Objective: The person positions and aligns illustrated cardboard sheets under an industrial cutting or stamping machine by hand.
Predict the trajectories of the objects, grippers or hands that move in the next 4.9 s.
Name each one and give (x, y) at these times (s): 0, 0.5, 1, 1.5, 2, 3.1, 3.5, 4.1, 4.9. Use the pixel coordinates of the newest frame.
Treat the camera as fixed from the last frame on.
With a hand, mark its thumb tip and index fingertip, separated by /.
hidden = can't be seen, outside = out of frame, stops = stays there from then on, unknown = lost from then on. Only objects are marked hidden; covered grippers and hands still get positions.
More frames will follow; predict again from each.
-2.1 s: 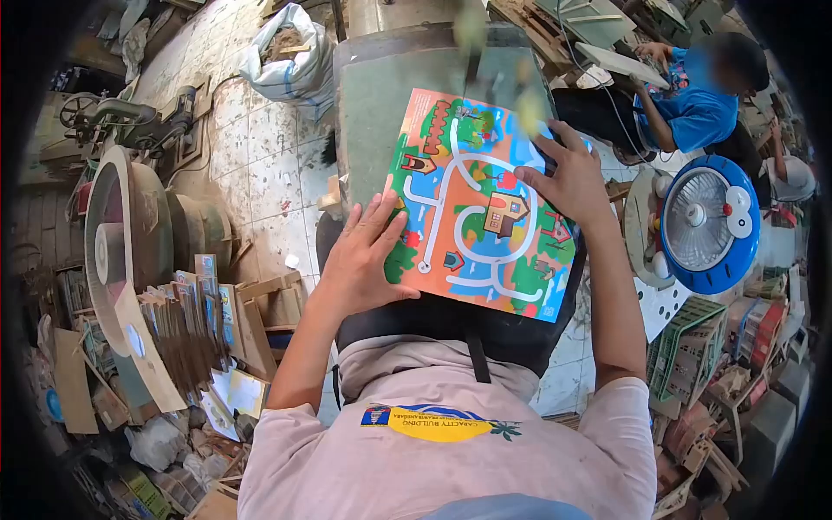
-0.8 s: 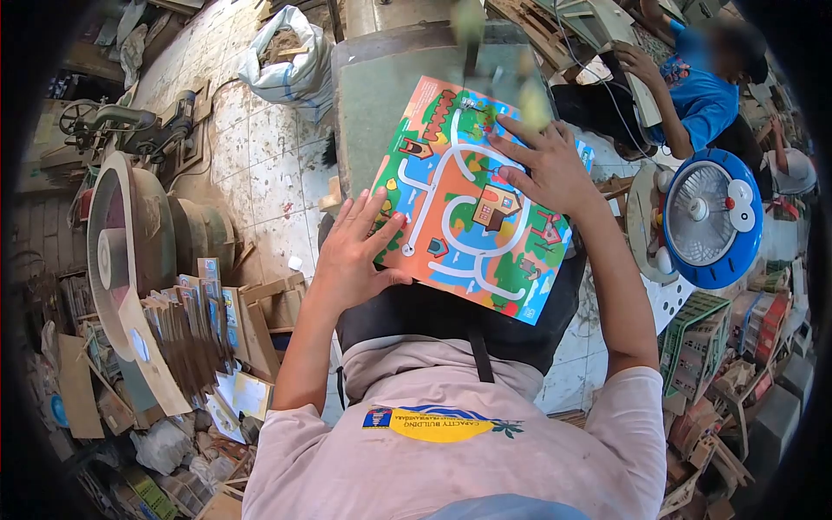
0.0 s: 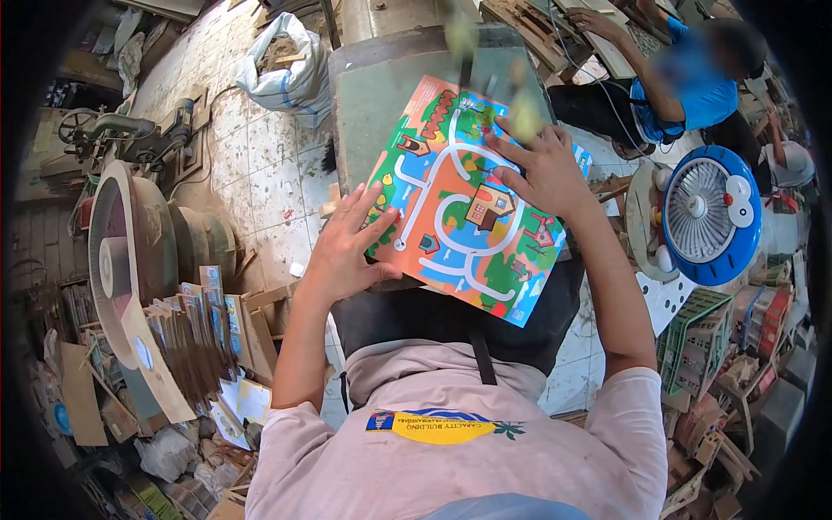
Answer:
colorful illustrated maze board: (473, 195) (475, 193) (473, 200) (446, 195) (400, 160) (418, 165) (418, 167) (413, 163) (421, 160)
left hand: (397, 276)/(398, 213) (390, 270)/(395, 202) (380, 256)/(358, 199) (392, 309)/(367, 247) (302, 214)/(291, 180) (321, 241)/(304, 207) (325, 249)/(308, 215) (329, 250)/(314, 214) (344, 259)/(326, 223)
right hand: (501, 172)/(490, 140) (501, 173)/(495, 141) (505, 184)/(508, 149) (507, 204)/(523, 164) (467, 252)/(482, 179) (496, 243)/(499, 169) (496, 255)/(501, 180) (480, 269)/(501, 199) (491, 264)/(510, 188)

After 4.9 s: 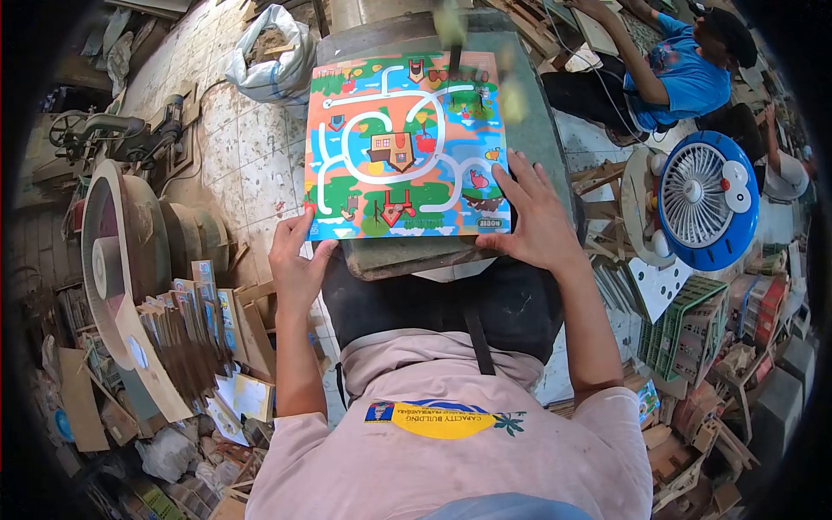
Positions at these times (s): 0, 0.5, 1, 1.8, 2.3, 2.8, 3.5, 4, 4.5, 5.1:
colorful illustrated maze board: (406, 140) (408, 138) (409, 134) (407, 129) (409, 129) (411, 115) (445, 98) (449, 97) (442, 96) (427, 91)
left hand: (330, 243)/(311, 207) (338, 242)/(317, 209) (340, 241)/(320, 206) (349, 241)/(324, 209) (365, 245)/(334, 219) (339, 214)/(314, 184) (386, 178)/(359, 110) (384, 172)/(359, 105) (395, 175)/(355, 116) (411, 181)/(353, 134)
right hand: (480, 244)/(497, 167) (487, 237)/(500, 159) (492, 229)/(500, 153) (500, 215)/(502, 138) (506, 203)/(500, 125) (496, 210)/(503, 145) (473, 197)/(483, 158) (466, 187)/(482, 153) (476, 177)/(488, 140) (490, 162)/(490, 121)

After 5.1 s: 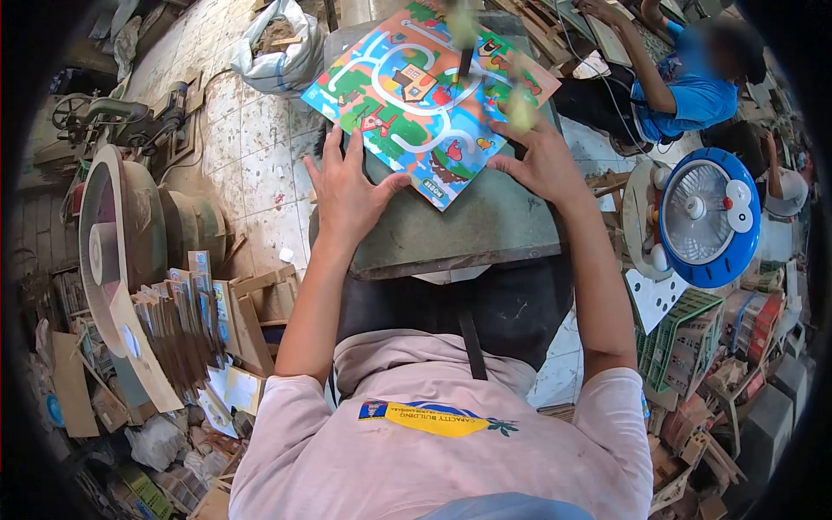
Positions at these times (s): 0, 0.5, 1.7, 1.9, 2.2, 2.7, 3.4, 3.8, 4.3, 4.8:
colorful illustrated maze board: (430, 90) (421, 86) (498, 114) (504, 129) (503, 127) (501, 111) (484, 88) (476, 83) (458, 72) (447, 71)
left hand: (409, 180)/(354, 130) (444, 199)/(380, 152) (372, 134)/(388, 109) (379, 119)/(395, 96) (378, 115)/(393, 92) (376, 125)/(390, 100) (379, 146)/(383, 119) (379, 147)/(381, 118) (386, 161)/(380, 132) (384, 170)/(386, 135)
right hand: (490, 165)/(493, 123) (506, 107)/(503, 72) (518, 242)/(549, 201) (494, 258)/(529, 222) (491, 253)/(525, 222) (522, 233)/(548, 199) (533, 191)/(559, 159) (532, 175)/(559, 144) (538, 142)/(555, 114) (496, 140)/(525, 116)

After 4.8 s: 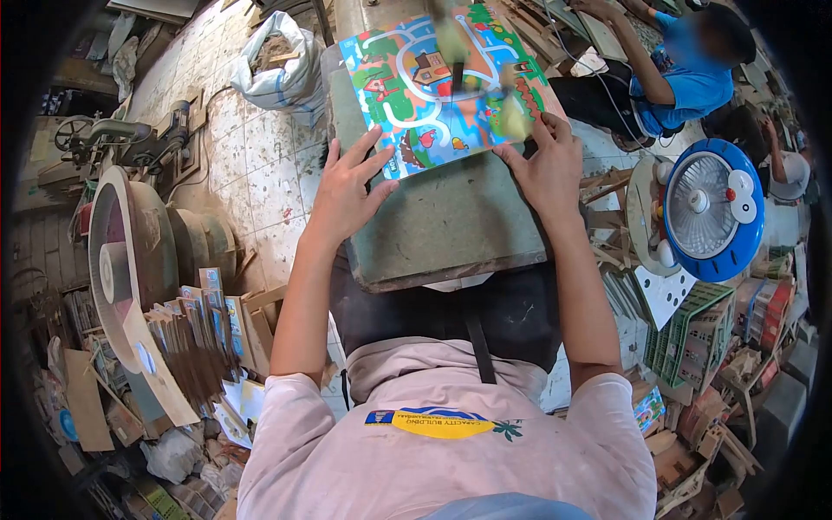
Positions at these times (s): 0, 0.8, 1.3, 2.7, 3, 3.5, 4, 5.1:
colorful illustrated maze board: (447, 83) (418, 82) (414, 83) (365, 124) (360, 164) (369, 171) (393, 207) (444, 224)
left hand: (391, 186)/(391, 151) (412, 195)/(398, 161) (335, 107)/(310, 72) (326, 216)/(281, 189) (351, 291)/(310, 253) (275, 192)/(257, 166) (301, 284)/(282, 253) (391, 334)/(390, 321)
right hand: (500, 149)/(527, 124) (494, 129)/(508, 96) (433, 173)/(493, 108) (458, 197)/(466, 141) (482, 191)/(474, 142) (477, 192)/(483, 147) (498, 189)/(488, 153) (486, 159)/(484, 120)

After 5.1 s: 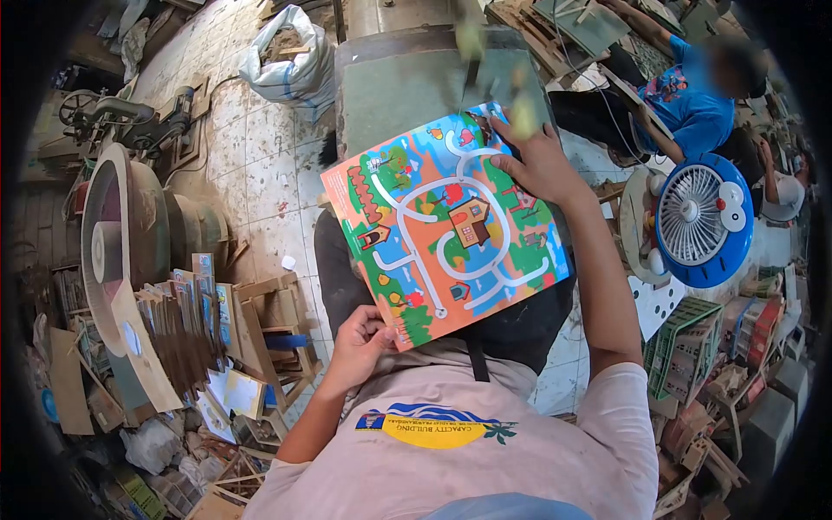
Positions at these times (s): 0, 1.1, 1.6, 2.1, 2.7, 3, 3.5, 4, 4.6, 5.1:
colorful illustrated maze board: (450, 221) (478, 213) (463, 213) (448, 211) (437, 209) (436, 209) (433, 202) (414, 185) (402, 170) (399, 150)
left hand: (391, 327)/(389, 315) (468, 323)/(473, 323) (415, 313)/(420, 311) (356, 280)/(362, 283) (378, 317)/(335, 261) (376, 316)/(334, 260) (361, 303)/(325, 246) (308, 241)/(289, 205) (363, 259)/(295, 204) (337, 227)/(287, 167)
right hand: (493, 162)/(494, 125) (488, 127)/(478, 101) (492, 136)/(482, 111) (498, 145)/(493, 120) (489, 156)/(486, 131) (487, 157)/(484, 130) (487, 156)/(487, 130) (485, 170)/(494, 140) (497, 207)/(502, 147) (478, 206)/(499, 154)

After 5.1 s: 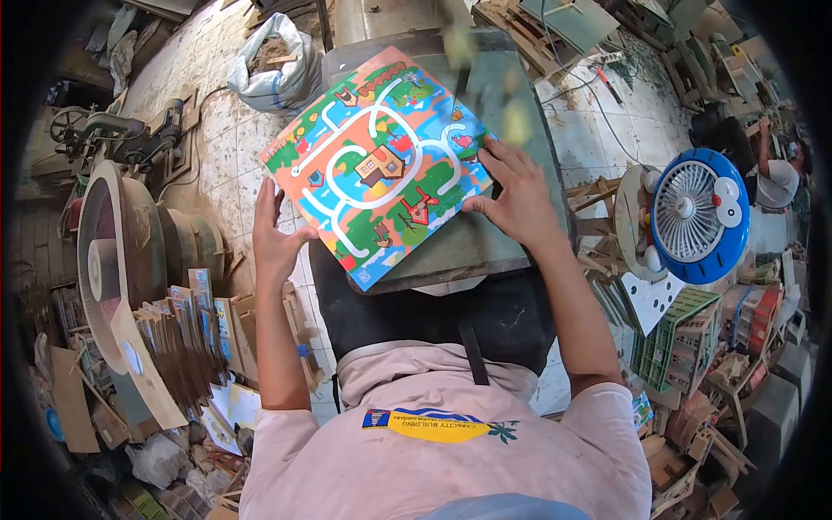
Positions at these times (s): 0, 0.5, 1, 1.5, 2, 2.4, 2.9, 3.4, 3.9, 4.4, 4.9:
colorful illustrated maze board: (380, 156) (379, 149) (382, 138) (386, 116) (385, 112) (384, 110) (378, 110) (374, 115) (369, 116) (367, 124) (361, 137)
left hand: (322, 236)/(271, 178) (364, 269)/(314, 217) (345, 253)/(307, 198) (312, 208)/(296, 174) (311, 203)/(299, 171) (309, 204)/(299, 174) (320, 213)/(301, 184) (327, 221)/(306, 195) (313, 237)/(312, 206) (331, 250)/(330, 214) (354, 269)/(355, 229)
right hand: (462, 208)/(482, 155) (478, 195)/(482, 155) (472, 194)/(479, 156) (457, 199)/(470, 163) (455, 190)/(469, 156) (455, 184)/(469, 151) (460, 175)/(468, 143) (464, 166)/(466, 136) (464, 165)/(466, 140) (465, 152)/(468, 133) (462, 155)/(464, 132)

